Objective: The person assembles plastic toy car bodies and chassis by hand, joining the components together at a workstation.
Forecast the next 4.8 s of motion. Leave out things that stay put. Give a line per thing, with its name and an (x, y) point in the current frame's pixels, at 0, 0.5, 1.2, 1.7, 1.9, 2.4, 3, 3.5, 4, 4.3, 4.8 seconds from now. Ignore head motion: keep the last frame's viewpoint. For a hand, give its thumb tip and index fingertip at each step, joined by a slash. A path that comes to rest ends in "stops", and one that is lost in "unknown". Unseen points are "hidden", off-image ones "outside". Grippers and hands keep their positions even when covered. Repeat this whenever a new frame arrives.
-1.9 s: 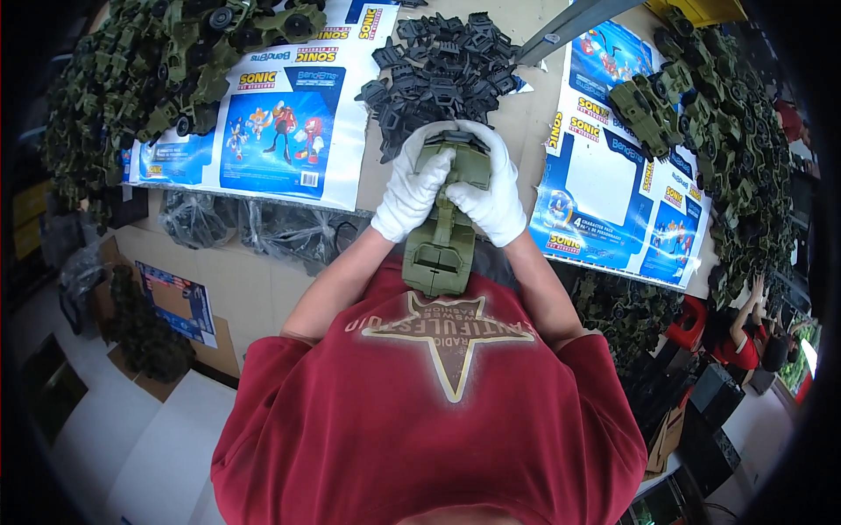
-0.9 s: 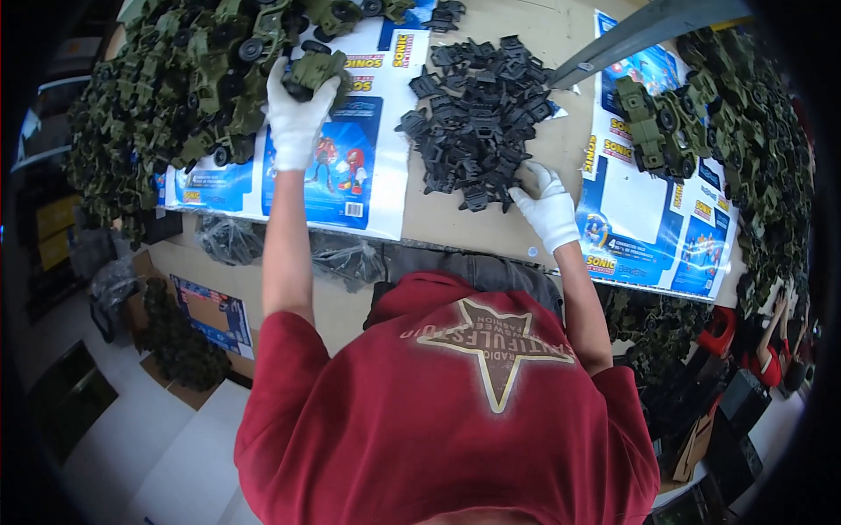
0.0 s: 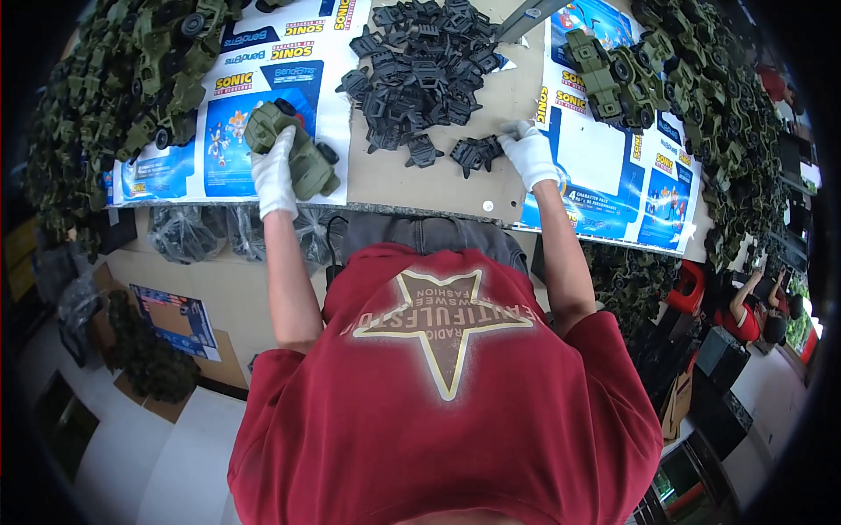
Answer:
green toy jeep: (294, 150) (365, 191) (431, 204) (430, 204) (451, 185) (444, 205) (583, 117) stops
green toy jeep: hidden hidden (241, 21) (241, 21) (241, 21) (241, 21) (236, 2) (262, 53) (272, 147) (277, 131) (324, 171)
black plastic bumper: (491, 147) (510, 126) (480, 125) (482, 127) (477, 105) (454, 123) hidden hidden hidden hidden hidden
black plastic bumper: (469, 155) (475, 165) (475, 165) (475, 165) (475, 165) (475, 165) (475, 165) (523, 181) (503, 135) (489, 148) (494, 135)
left hand: (291, 130)/(273, 126) (388, 179)/(378, 147) (465, 192)/(457, 146) (470, 188)/(458, 144) (478, 171)/(442, 121) (451, 145)/(443, 111) (279, 30)/(236, 27) (261, 62)/(267, 58) (267, 155)/(273, 155) (293, 168)/(279, 170) (344, 164)/(317, 122)
right hand: (498, 142)/(502, 129) (510, 141)/(510, 116) (500, 140)/(469, 119) (498, 132)/(469, 121) (498, 102)/(464, 105) (460, 150)/(460, 119) (645, 124)/(655, 117) (509, 184)/(521, 165) (496, 135)/(504, 122) (486, 171)/(503, 134) (488, 154)/(495, 125)

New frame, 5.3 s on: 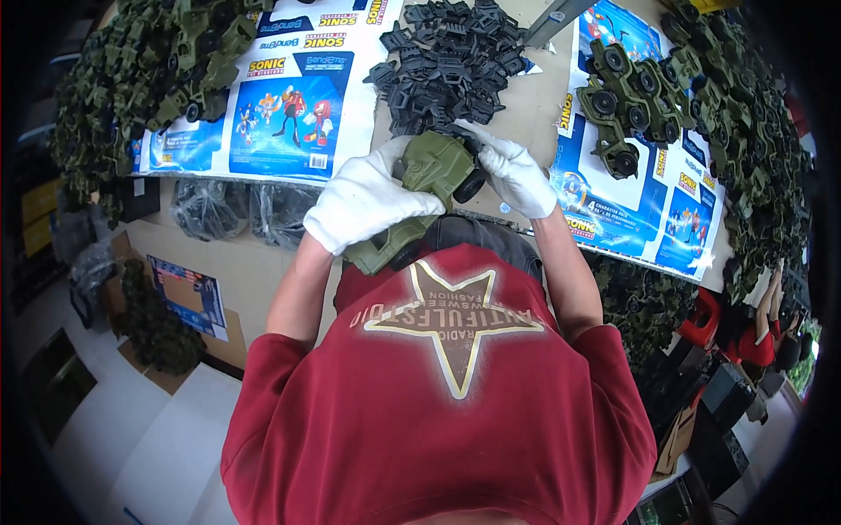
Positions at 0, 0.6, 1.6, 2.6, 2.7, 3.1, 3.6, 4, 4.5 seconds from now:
green toy jeep: (414, 199) (443, 178) (426, 190) hidden hidden hidden hidden hidden hidden
green toy jeep: hidden hidden hidden (335, 128) (321, 125) (299, 109) (311, 118) (405, 198) (431, 202)
black plastic bumper: (463, 133) (469, 104) (456, 113) hidden hidden hidden hidden hidden hidden
black plastic bumper: hidden hidden hidden (496, 148) (507, 150) (498, 143) (513, 154) (504, 117) (483, 131)
left hand: (436, 203)/(418, 147) (474, 179)/(432, 132) (455, 132)/(446, 109) (303, 143)/(284, 105) (287, 131)/(256, 99) (296, 101)/(271, 97) (320, 103)/(302, 92) (424, 194)/(413, 135) (454, 194)/(449, 141)
right hand: (483, 151)/(457, 125) (486, 116)/(463, 106) (498, 126)/(497, 109) (501, 163)/(500, 134) (518, 157)/(511, 126) (486, 167)/(494, 138) (504, 168)/(518, 133) (509, 129)/(499, 105) (497, 147)/(473, 125)

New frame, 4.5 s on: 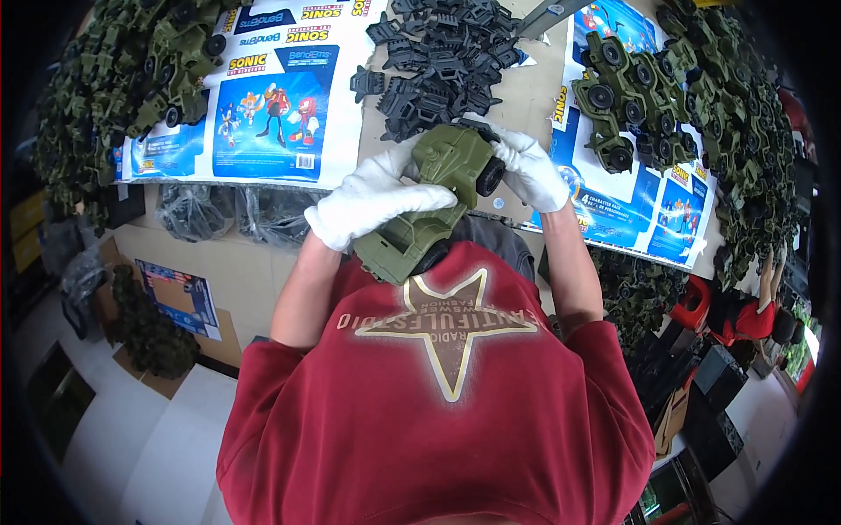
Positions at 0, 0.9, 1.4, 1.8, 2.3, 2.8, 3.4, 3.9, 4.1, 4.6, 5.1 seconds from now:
green toy jeep: (426, 203) (451, 202) (628, 126) (633, 86) hidden hidden hidden hidden hidden hidden hidden
green toy jeep: hidden hidden hidden hidden (178, 89) (327, 125) (350, 145) (339, 160) (332, 158) (390, 186) (399, 190)
black plastic bumper: hidden hidden hidden hidden hidden hidden (465, 111) (491, 149) (494, 144) (447, 112) (453, 115)
left hand: (451, 198)/(443, 140) (482, 178)/(456, 107) (441, 119)/(427, 95) (381, 110)/(383, 107) (203, 94)/(177, 100) (307, 158)/(288, 144) (338, 166)/(349, 116) (358, 163)/(352, 111) (356, 154)/(339, 104) (419, 181)/(401, 121) (434, 181)/(410, 134)
right hand: (493, 146)/(467, 122) (466, 144)/(471, 115) (659, 98)/(675, 91) (601, 115)/(592, 83) (601, 61)/(615, 57) (474, 113)/(483, 101) (469, 125)/(468, 102) (497, 165)/(512, 124) (493, 163)/(499, 125) (469, 127)/(445, 104) (473, 136)/(454, 116)

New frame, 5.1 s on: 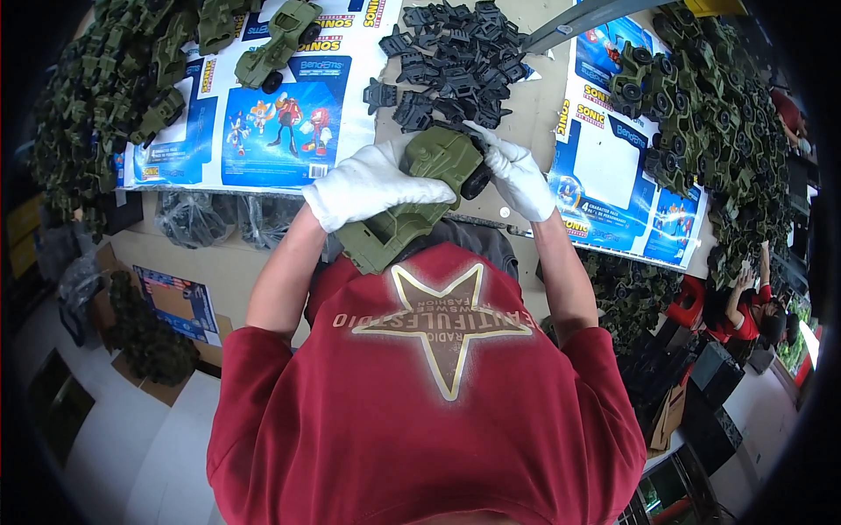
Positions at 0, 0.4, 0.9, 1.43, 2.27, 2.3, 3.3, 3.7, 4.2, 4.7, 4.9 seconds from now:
green toy jeep: (410, 201) (420, 201) (445, 196) (459, 200) (598, 134) stops
green toy jeep: (277, 45) (277, 45) (277, 45) (277, 45) (277, 45) (277, 45) (283, 36) (269, 101) (286, 118) (309, 158) (303, 161)
black plastic bumper: (381, 94) (381, 94) (381, 94) (381, 94) (381, 94) (381, 94) (381, 94) (381, 94) (377, 64) (351, 84) (351, 87)
left hand: (454, 197)/(426, 149) (461, 190)/(444, 155) (465, 180)/(449, 101) (480, 147)/(466, 114) (394, 145)/(372, 132) (394, 146)/(373, 132) (296, 52)/(268, 33) (256, 92)/(283, 80) (292, 112)/(280, 71) (325, 154)/(310, 94) (315, 153)/(312, 94)
right hand: (486, 151)/(465, 130) (492, 142)/(467, 124) (499, 126)/(461, 106) (484, 143)/(484, 120) (470, 179)/(466, 150) (469, 178)/(466, 150) (486, 177)/(483, 159) (400, 124)/(398, 97) (359, 86)/(377, 51) (362, 94)/(353, 78) (363, 98)/(353, 82)

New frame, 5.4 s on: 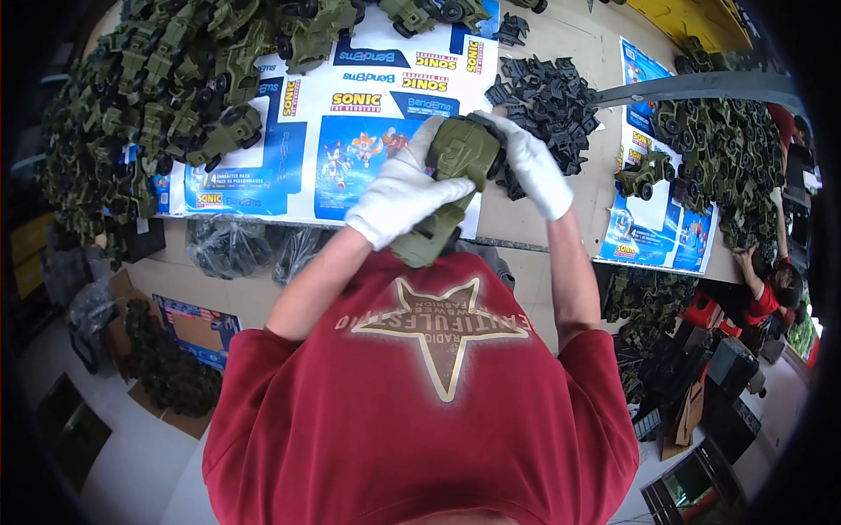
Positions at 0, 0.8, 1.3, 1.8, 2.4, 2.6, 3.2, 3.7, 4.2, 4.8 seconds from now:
green toy jeep: hidden (312, 24) (334, 1) (390, 156) (409, 189) (412, 194) (405, 194) (366, 189) (375, 185) (398, 192)
black plastic bumper: (486, 125) (463, 138) hidden hidden hidden hidden hidden hidden hidden hidden
black plastic bumper: hidden hidden (501, 98) (501, 99) (470, 140) (501, 128) (481, 108) (472, 138) (455, 143) (447, 125)
left hand: (471, 188)/(438, 123) (465, 170)/(457, 125) (354, 36)/(304, 2) (408, 135)/(382, 113) (442, 181)/(438, 147) (447, 187)/(442, 158) (439, 177)/(427, 152) (390, 165)/(385, 149) (397, 167)/(380, 146) (432, 174)/(418, 142)
right hand: (504, 138)/(480, 119) (476, 157)/(481, 132) (590, 155)/(603, 154) (488, 108)/(513, 99) (478, 137)/(468, 127) (507, 118)/(495, 107) (480, 111)/(483, 97) (455, 145)/(477, 132) (450, 152)/(469, 128) (466, 139)/(445, 119)

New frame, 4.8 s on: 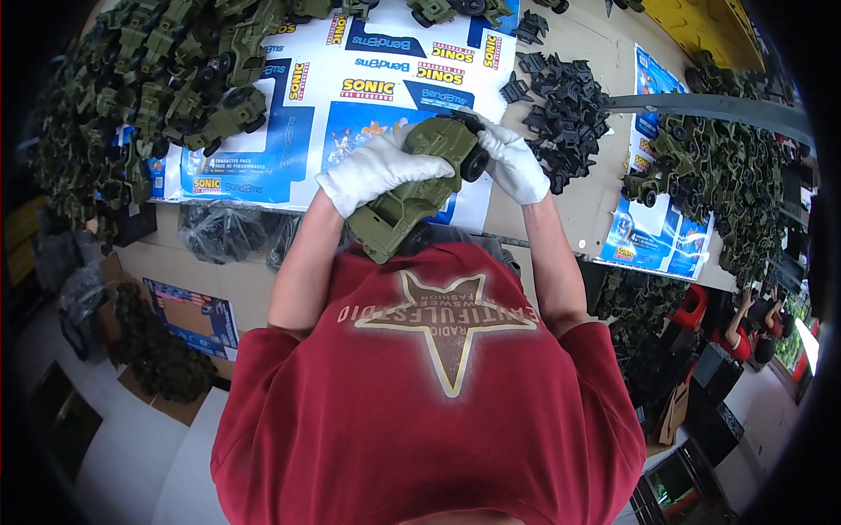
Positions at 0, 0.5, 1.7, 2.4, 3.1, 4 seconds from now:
green toy jeep: (414, 188) (419, 187) (592, 165) (658, 170) stops
green toy jeep: (227, 118) (227, 118) (227, 118) (356, 127) (354, 132) (416, 163)
black plastic bumper: (514, 89) (514, 89) (514, 89) (513, 81) (457, 120) (477, 129)
left hand: (450, 171)/(433, 135) (458, 167)/(445, 135) (382, 109)/(351, 84) (386, 169)/(367, 156) (359, 107)/(308, 104) (446, 184)/(423, 128)
right hand: (483, 136)/(462, 113) (487, 128)/(465, 111) (638, 148)/(636, 140) (495, 87)/(518, 80) (455, 143)/(457, 105) (478, 137)/(471, 119)

